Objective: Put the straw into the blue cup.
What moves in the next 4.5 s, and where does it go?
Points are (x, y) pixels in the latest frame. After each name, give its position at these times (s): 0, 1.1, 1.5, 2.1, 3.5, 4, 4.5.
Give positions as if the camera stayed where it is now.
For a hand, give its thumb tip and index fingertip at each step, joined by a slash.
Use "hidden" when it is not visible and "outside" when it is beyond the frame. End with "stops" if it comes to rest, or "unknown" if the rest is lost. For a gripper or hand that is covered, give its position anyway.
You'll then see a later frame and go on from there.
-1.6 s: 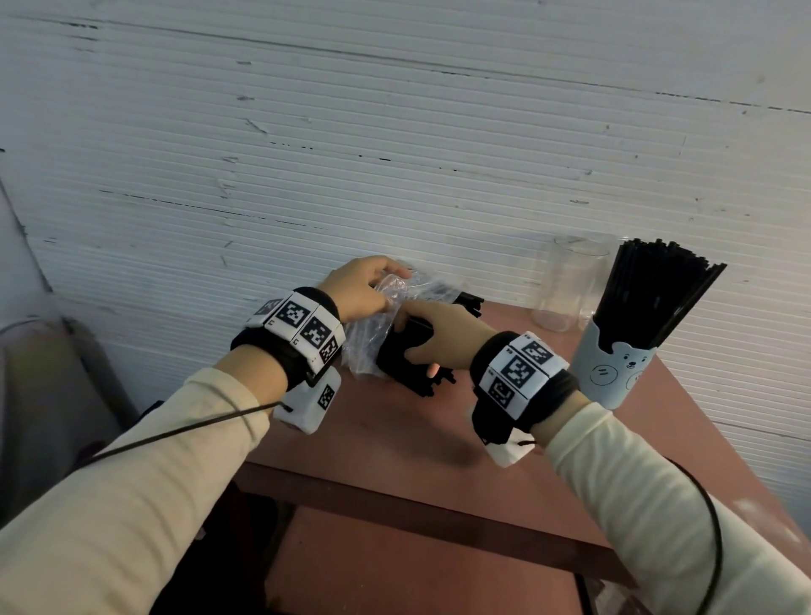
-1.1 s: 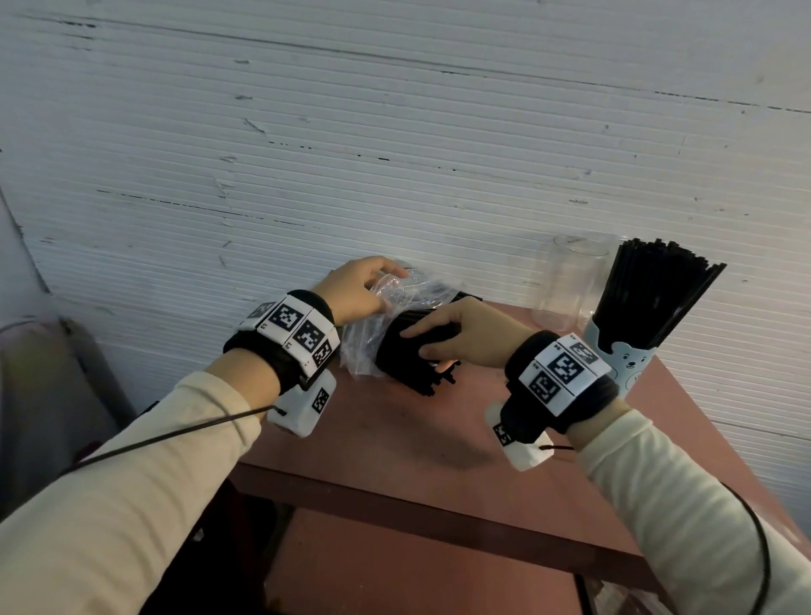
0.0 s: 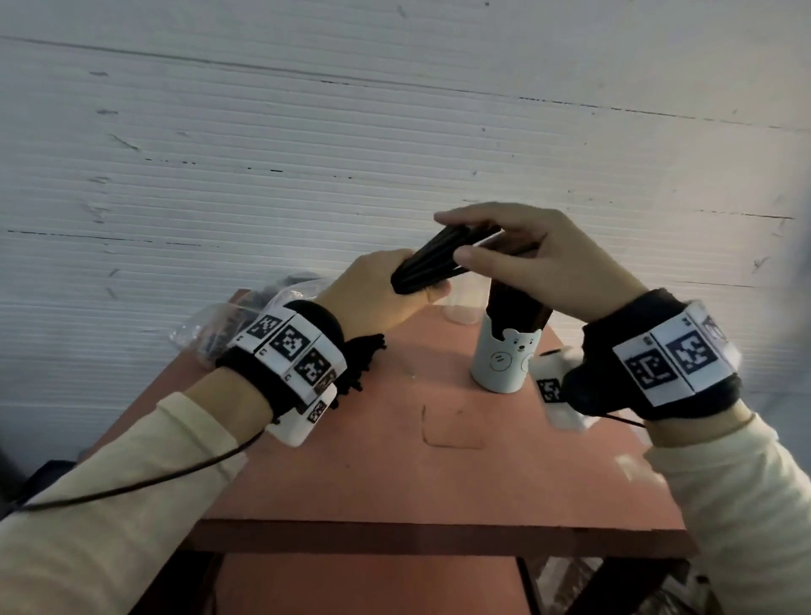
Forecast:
light blue bear cup: (504, 356) (504, 356) (504, 356) (504, 356) (508, 361) (503, 375) (504, 378)
bundle of black straws: (444, 255) (447, 329) (453, 329) (469, 315) (586, 239) (575, 248) (575, 251)
left hand: (446, 283)/(431, 287) (480, 350)/(489, 322) (480, 375)/(481, 371) (494, 341)/(481, 363) (525, 354)/(529, 307) (513, 370)/(527, 334) (539, 350)/(532, 318)
right hand: (458, 251)/(438, 216) (428, 283)/(410, 250) (441, 279)/(432, 251) (457, 278)/(473, 236) (562, 223)/(568, 228) (545, 232)/(550, 236) (544, 235)/(550, 239)

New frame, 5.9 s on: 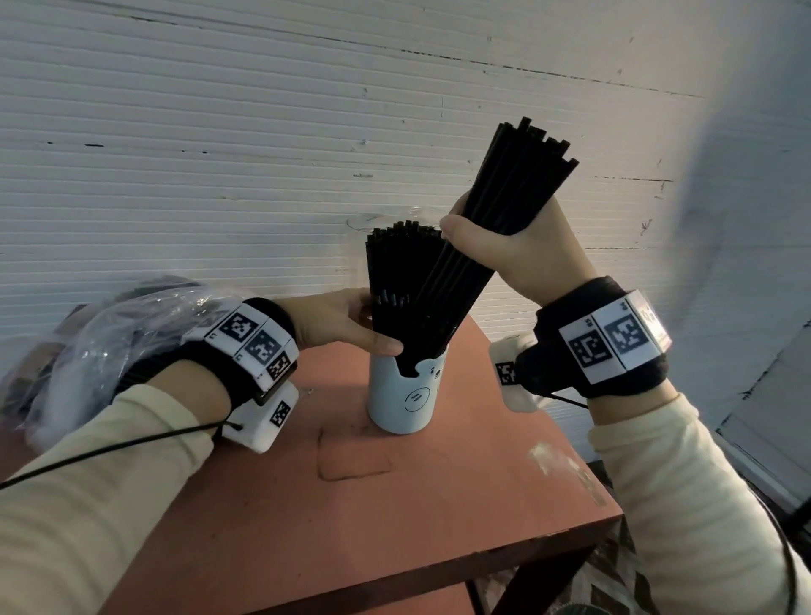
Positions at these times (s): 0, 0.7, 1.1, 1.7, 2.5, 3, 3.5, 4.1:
light blue bear cup: (404, 393) (405, 394) (405, 394) (398, 375) (394, 365) stops
bundle of black straws: (474, 241) (465, 244) (441, 246) (424, 239) (406, 244) (405, 243) (403, 252) hidden
single black straw: hidden hidden hidden hidden hidden hidden (448, 197) (439, 213)
left hand: (405, 349)/(422, 320) (400, 362)/(430, 330) (417, 378)/(423, 314) (412, 357)/(398, 284) (404, 353)/(384, 286) (404, 352)/(381, 286) (405, 353)/(383, 285) (406, 354)/(388, 286)
right hand: (447, 221)/(453, 232) (433, 228)/(443, 239) (391, 240)/(417, 247) (409, 222)/(460, 161) (438, 248)/(428, 231) (417, 195)/(416, 149) (414, 245)/(414, 208) (447, 167)/(446, 124)

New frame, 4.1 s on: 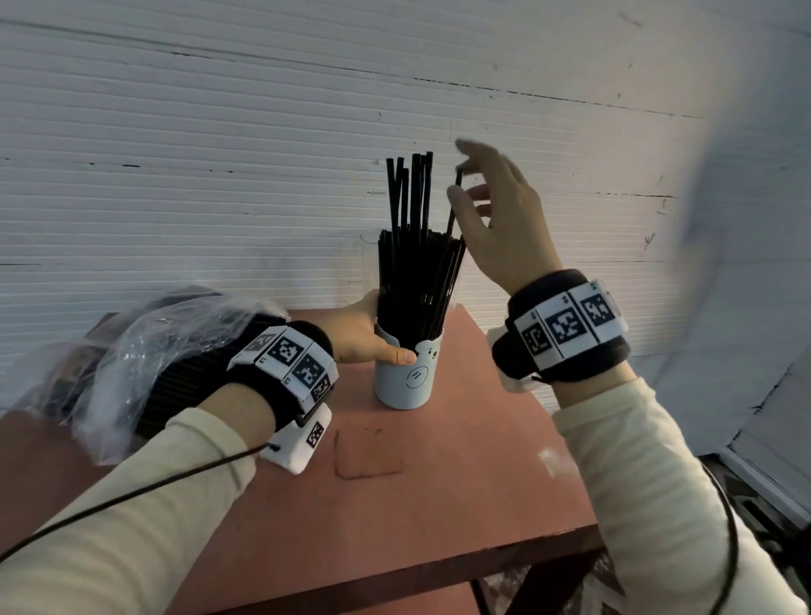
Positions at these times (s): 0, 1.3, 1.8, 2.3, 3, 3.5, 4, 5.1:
single black straw: (450, 228) (445, 271) (451, 267) (527, 213) (469, 257) (459, 258) (429, 275) hidden
single black straw: hidden hidden hidden hidden (395, 227) (395, 227) (395, 227) (386, 265)
left hand: (419, 359)/(400, 296) (419, 359)/(398, 302) (414, 359)/(395, 303) (411, 356)/(398, 300) (432, 353)/(416, 312) (424, 350)/(409, 302) (440, 356)/(411, 296) (425, 359)/(386, 300)
right hand: (458, 186)/(457, 148) (452, 235)/(456, 237) (461, 258)/(455, 259) (538, 198)/(535, 205) (484, 234)/(483, 240) (477, 237)/(472, 243) (434, 265)/(431, 266) (408, 291)/(426, 298)

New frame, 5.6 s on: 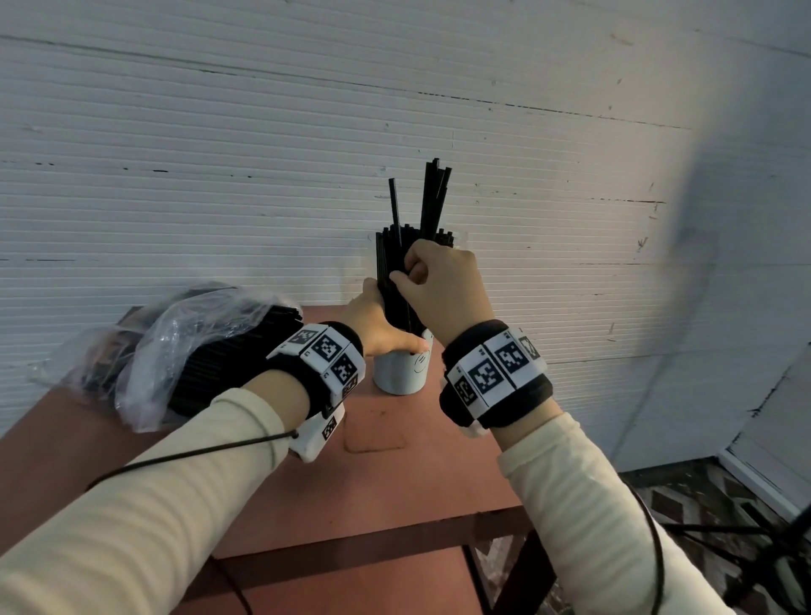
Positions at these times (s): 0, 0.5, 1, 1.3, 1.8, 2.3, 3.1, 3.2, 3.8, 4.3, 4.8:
single black straw: (399, 247) (444, 233) (438, 240) (431, 247) hidden hidden hidden hidden hidden hidden hidden
left hand: (423, 345)/(386, 298) (418, 327)/(387, 290) (420, 329)/(404, 292) (411, 315)/(392, 290) (406, 344)/(413, 317) (410, 342)/(411, 318) (412, 339)/(404, 298) (411, 338)/(404, 297) (410, 340)/(399, 297) stops
right hand: (395, 269)/(405, 269) (438, 242)/(441, 248) (430, 254)/(437, 263) (423, 259)/(429, 267) (407, 302)/(417, 311) (414, 300)/(421, 308) (437, 207)/(420, 184) (436, 212)/(420, 191) (443, 222)/(456, 171) (448, 237)/(448, 243) (437, 231)/(436, 236)

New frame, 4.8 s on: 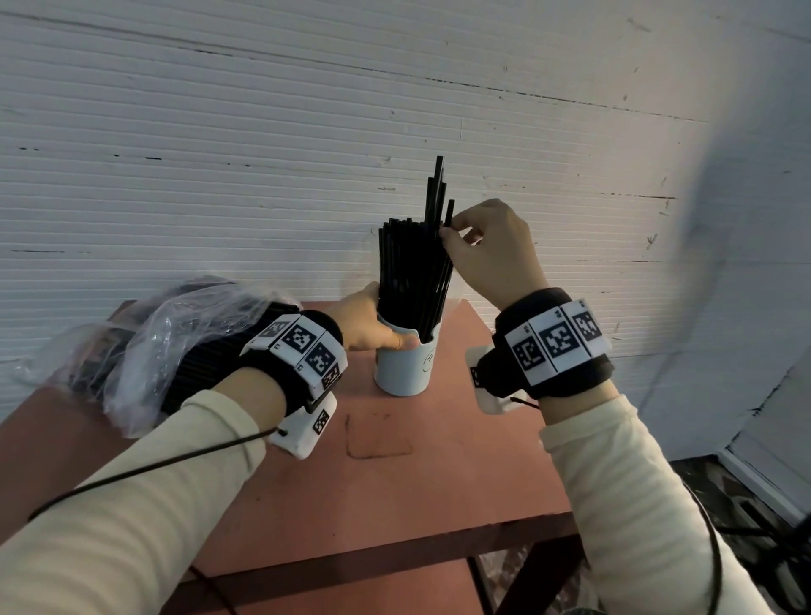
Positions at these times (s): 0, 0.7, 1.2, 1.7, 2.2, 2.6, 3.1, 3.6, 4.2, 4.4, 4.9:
right hand: (447, 225)/(445, 231) (447, 223)/(458, 230) (446, 206)/(447, 156) (439, 205)/(427, 179) (442, 208)/(459, 165) (430, 227)/(441, 220) (432, 254)/(437, 249) (422, 262)/(431, 236) (439, 239)/(429, 226) (434, 217)/(441, 202) (412, 219)/(420, 209)

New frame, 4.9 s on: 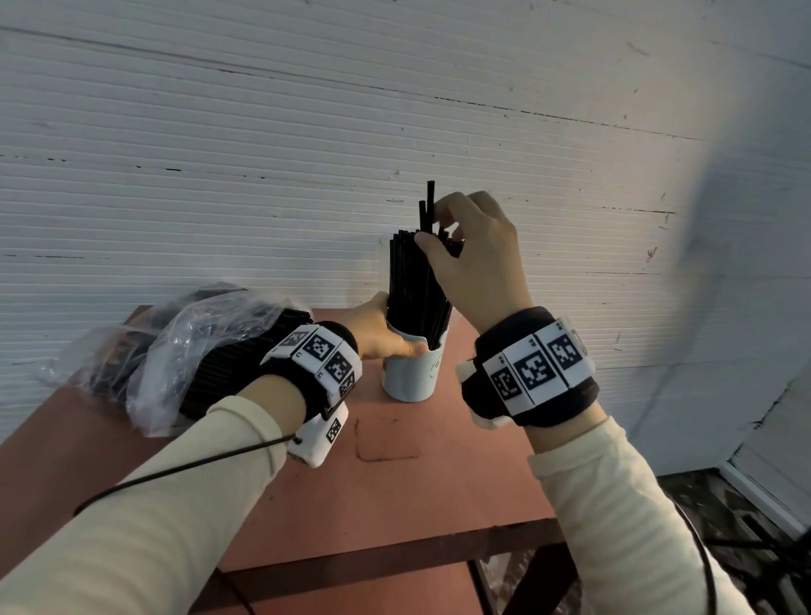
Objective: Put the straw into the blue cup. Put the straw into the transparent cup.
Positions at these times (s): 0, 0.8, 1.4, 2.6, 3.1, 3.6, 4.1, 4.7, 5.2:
light blue bear cup: (413, 368) (412, 368) (411, 368) (411, 367) (412, 366) (412, 365) (412, 364) (351, 322) (342, 305)
left hand: (425, 348)/(402, 304) (434, 352)/(413, 323) (425, 349)/(400, 304) (429, 350)/(401, 305) (427, 347)/(408, 309) (426, 353)/(410, 307) (304, 255)/(298, 228) (231, 333)/(252, 300) (242, 315)/(258, 285)
right hand: (424, 232)/(432, 222) (430, 299)/(431, 299) (441, 228)/(437, 223) (433, 263)/(422, 226) (439, 250)/(427, 232) (417, 274)/(436, 214) (399, 338)/(430, 302) (337, 305)/(370, 286) (334, 298)/(363, 275)

